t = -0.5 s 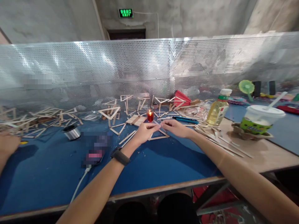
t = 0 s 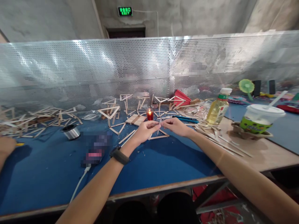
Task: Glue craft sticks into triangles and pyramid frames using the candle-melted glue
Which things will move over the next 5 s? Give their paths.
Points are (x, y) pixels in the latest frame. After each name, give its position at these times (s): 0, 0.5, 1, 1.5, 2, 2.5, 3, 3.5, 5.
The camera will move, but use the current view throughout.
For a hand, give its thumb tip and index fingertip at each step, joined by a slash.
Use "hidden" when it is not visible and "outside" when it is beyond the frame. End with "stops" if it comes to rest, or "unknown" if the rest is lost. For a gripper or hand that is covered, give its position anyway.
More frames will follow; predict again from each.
translucent glue stick: (159, 124) (158, 128) (164, 117) (165, 119) (162, 124) (163, 125) (163, 130) (175, 112) hidden
left hand: (161, 126)/(161, 125) (157, 121)/(156, 123) (150, 119)/(151, 122) (151, 128)/(151, 128) (174, 142)/(176, 143) (169, 137)/(170, 140) (162, 128)/(163, 131) (150, 118)/(150, 122) (154, 123)/(152, 130)
right hand: (160, 124)/(163, 130) (158, 132)/(160, 137) (166, 116)/(162, 122) (167, 115)/(164, 121) (164, 120)/(160, 127) (163, 124)/(164, 132) (164, 135)/(165, 139) (173, 110)/(175, 117) (176, 119)/(178, 121)

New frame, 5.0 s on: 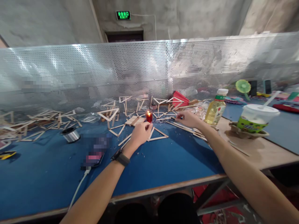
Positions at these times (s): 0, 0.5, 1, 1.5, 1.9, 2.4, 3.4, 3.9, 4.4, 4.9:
wooden craft stick: hidden (160, 130) (147, 130) (148, 131) (151, 128) (156, 132) (158, 132) (157, 132) (145, 133) (145, 131)
wooden craft stick: hidden hidden hidden hidden hidden (164, 133) (160, 133) (160, 133) (166, 127) (177, 131)
left hand: (153, 124)/(151, 131) (162, 129)/(161, 131) (148, 128)/(146, 134) (151, 129)/(149, 134) (154, 126)/(154, 130) (159, 128)/(158, 131) (161, 127)/(160, 130) (160, 128)/(160, 132) (148, 127)/(143, 133) (150, 126)/(149, 131)
right hand: (174, 120)/(177, 122) (161, 127)/(160, 128) (177, 124)/(177, 126) (178, 125)/(183, 130) (168, 119)/(170, 124) (160, 130)/(161, 135) (159, 130)/(164, 133) (159, 129)/(162, 132) (164, 121)/(168, 125) (168, 125)/(174, 129)

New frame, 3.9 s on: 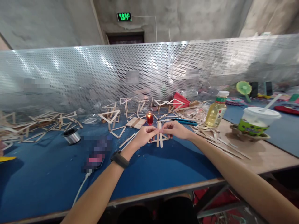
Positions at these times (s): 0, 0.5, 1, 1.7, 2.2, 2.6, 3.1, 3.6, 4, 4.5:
wooden craft stick: (158, 134) (146, 135) (146, 133) (147, 136) (150, 135) (151, 134) (155, 142) (156, 154) (156, 146) hidden
wooden craft stick: (161, 135) (167, 128) (178, 133) (171, 137) (173, 138) (172, 138) (172, 140) (178, 143) (181, 141) (182, 143)
left hand: (161, 130)/(161, 134) (149, 129)/(144, 135) (151, 128)/(149, 133) (152, 132)/(149, 137) (154, 131)/(153, 135) (153, 131)/(152, 131) (158, 139)/(157, 138) (162, 153)/(158, 155) (160, 144)/(156, 148) unknown
right hand: (160, 131)/(163, 134) (165, 123)/(168, 127) (168, 127)/(175, 131) (168, 133)/(167, 133) (169, 131)/(167, 132) (169, 125)/(176, 130) (170, 131)/(178, 134) (173, 138)/(179, 139) (174, 137)/(175, 138) (162, 138)/(163, 138)

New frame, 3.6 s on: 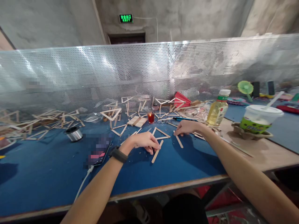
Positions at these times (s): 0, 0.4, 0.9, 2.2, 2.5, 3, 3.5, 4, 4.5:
craft stick triangle: (159, 135) (159, 135) (160, 136) (164, 161) (164, 158) (165, 159) stops
wooden craft stick: (157, 151) (157, 143) hidden (152, 133) (152, 132) (151, 132) (151, 133) (151, 136) (148, 128)
left hand: (164, 149)/(159, 152) (161, 141)/(157, 145) unknown
right hand: (174, 136)/(181, 137) (176, 135)/(177, 136) (163, 135)/(164, 136) (168, 157)/(178, 160) (171, 157)/(178, 158) (171, 155)/(176, 155) (165, 136)/(170, 138) (179, 125)/(181, 126) (169, 121)/(171, 123)

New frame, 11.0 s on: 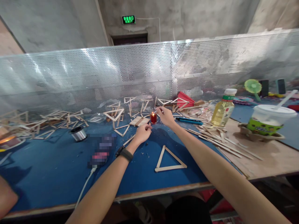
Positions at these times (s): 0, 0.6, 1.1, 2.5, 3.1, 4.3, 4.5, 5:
wooden craft stick: (149, 124) (149, 123) (149, 123) (149, 123) (149, 123) (152, 130) (153, 134) (153, 136)
translucent glue stick: (156, 111) (156, 110) (156, 110) (156, 110) (156, 111) (158, 109) (157, 112) (170, 123)
left hand: (149, 130)/(152, 129) (149, 130)/(152, 129) (148, 131)/(152, 129) (149, 130)/(153, 129) (149, 131)/(153, 129) (153, 131)/(153, 129) (154, 134)/(154, 134) (155, 137)/(153, 138)
right hand: (157, 109)/(155, 110) (157, 109)/(155, 110) (157, 109)/(155, 109) (158, 109)/(155, 110) (157, 110)/(155, 111) (162, 101)/(157, 106) (159, 104)/(157, 110) (170, 117)/(171, 122)

